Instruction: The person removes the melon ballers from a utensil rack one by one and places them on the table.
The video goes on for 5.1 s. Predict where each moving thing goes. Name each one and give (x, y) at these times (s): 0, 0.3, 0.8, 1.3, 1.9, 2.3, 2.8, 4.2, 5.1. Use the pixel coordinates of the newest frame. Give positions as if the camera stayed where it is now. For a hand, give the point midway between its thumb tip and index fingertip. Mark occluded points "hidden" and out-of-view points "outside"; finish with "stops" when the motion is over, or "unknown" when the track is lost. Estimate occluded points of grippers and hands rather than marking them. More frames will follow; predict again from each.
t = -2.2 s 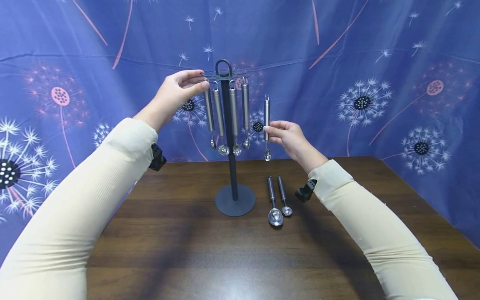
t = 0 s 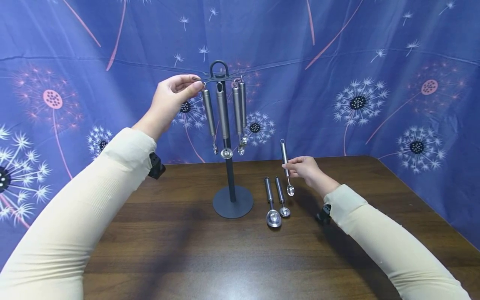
small oval steel melon baller: (287, 167) (288, 175) (290, 187) (290, 192) (290, 194) stops
right hand: (290, 165) (293, 173) (293, 186) (294, 191) (294, 192) (296, 192) (295, 192) (297, 185) (284, 157)

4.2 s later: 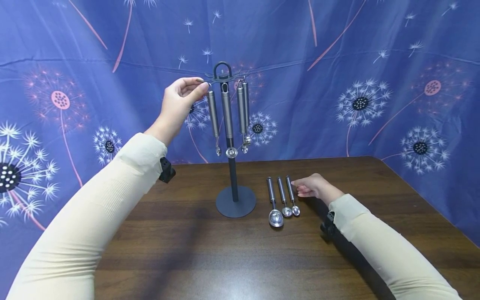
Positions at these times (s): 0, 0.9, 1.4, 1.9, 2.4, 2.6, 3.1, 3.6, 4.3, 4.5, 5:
round steel melon baller: (247, 111) (247, 111) (247, 111) (247, 111) (245, 110) (246, 108) (251, 106) (259, 113) (268, 125) (271, 127) (277, 138)
right hand: (299, 185) (287, 158) (273, 129) (256, 108) (249, 105) (250, 104) (256, 102) (263, 108) (272, 118) (274, 121) (282, 132)

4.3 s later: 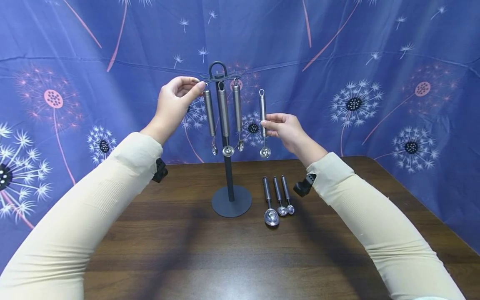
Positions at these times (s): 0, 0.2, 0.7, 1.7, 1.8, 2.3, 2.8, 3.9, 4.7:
round steel melon baller: (263, 124) (266, 127) (272, 137) (291, 167) (292, 169) (297, 179) (297, 190) (295, 194) (296, 194)
right hand: (267, 118) (270, 121) (277, 131) (295, 162) (297, 165) (302, 175) (301, 186) stops

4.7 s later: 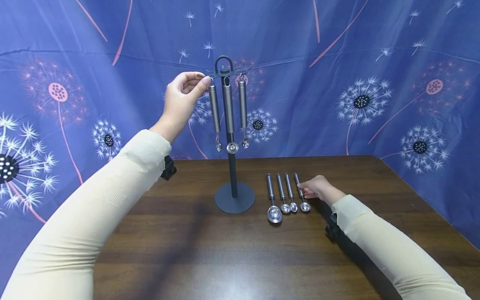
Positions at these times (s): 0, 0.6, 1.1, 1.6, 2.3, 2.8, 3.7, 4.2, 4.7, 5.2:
small steel melon baller: (243, 112) (243, 112) (243, 112) (243, 112) (243, 112) (250, 112) (263, 108) (280, 125) (295, 137) (304, 146)
right hand: (307, 188) (308, 182) (298, 164) (280, 133) (254, 113) (254, 108) (268, 106) (284, 122) (299, 134) (309, 144)

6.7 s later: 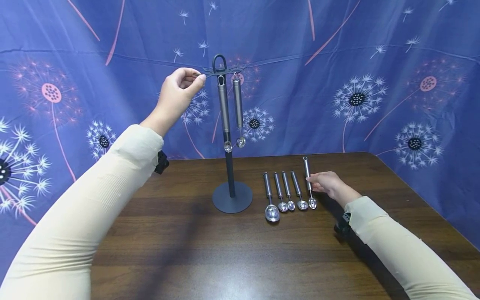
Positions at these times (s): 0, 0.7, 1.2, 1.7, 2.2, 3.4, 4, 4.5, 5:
right hand: (312, 180) (314, 186) (313, 187) (313, 186) (313, 186) (315, 180) (305, 163) (290, 140) (262, 119)

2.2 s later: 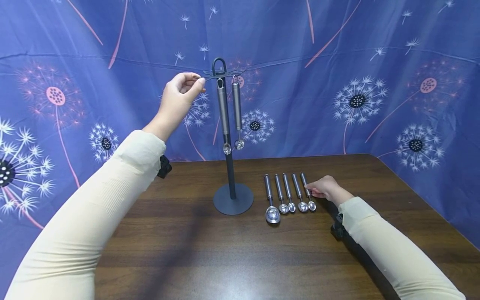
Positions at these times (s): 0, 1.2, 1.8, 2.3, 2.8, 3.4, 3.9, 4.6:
round steel melon baller: (237, 112) (237, 112) (237, 112) (237, 112) (237, 112) (237, 112) (241, 114) (256, 112)
right hand: (313, 188) (315, 182) (306, 165) (290, 142) (262, 120) (247, 109) (247, 108) (262, 108)

